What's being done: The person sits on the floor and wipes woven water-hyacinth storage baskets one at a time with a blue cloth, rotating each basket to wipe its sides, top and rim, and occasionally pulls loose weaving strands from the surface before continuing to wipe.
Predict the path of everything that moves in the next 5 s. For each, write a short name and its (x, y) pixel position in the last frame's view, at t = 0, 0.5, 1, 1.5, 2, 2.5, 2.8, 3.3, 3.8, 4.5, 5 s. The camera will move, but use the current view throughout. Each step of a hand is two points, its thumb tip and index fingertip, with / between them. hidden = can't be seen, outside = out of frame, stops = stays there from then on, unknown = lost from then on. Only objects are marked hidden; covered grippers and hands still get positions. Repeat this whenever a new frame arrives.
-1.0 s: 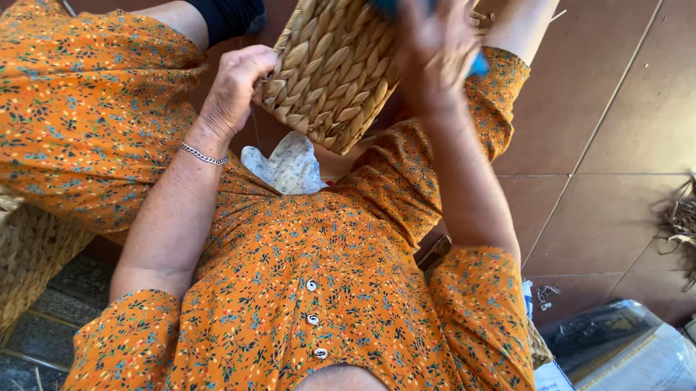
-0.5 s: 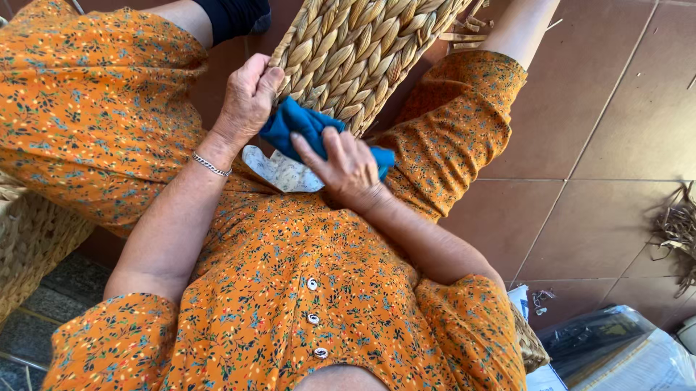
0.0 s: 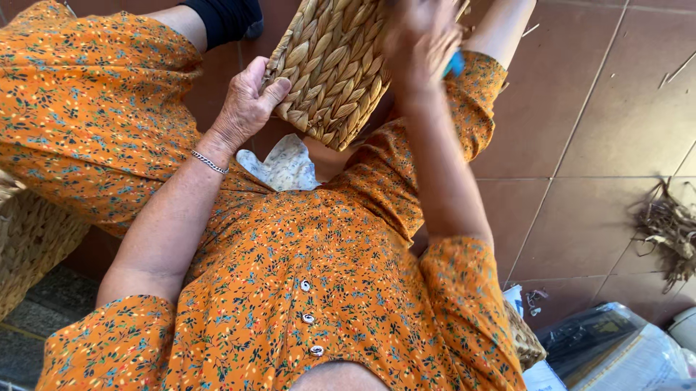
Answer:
blue cloth: (448, 60) outside (309, 136) outside (288, 87) (331, 20) (311, 110) (351, 49) outside outside (314, 135)
rectangular woven water-hyacinth basket: (348, 52) (363, 32) (374, 5) (353, 14) (338, 14) (334, 14) (333, 8) (328, 12) (328, 22) (344, 27) (372, 11)
left hand: (288, 84)/(284, 77) (284, 63)/(281, 78) (258, 41)/(274, 70) (270, 40)/(275, 57) (238, 34)/(263, 63) (242, 22)/(265, 46) (250, 23)/(272, 47) (253, 17)/(277, 42) (256, 11)/(280, 38) (256, 35)/(277, 65) (256, 28)/(278, 70)
right hand: (408, 0)/outside outside (289, 169)/(278, 131) outside (279, 114)/(253, 77) (285, 33)/outside (297, 129)/(277, 101) (326, 59)/(314, 15) outside outside (309, 153)/(288, 130)

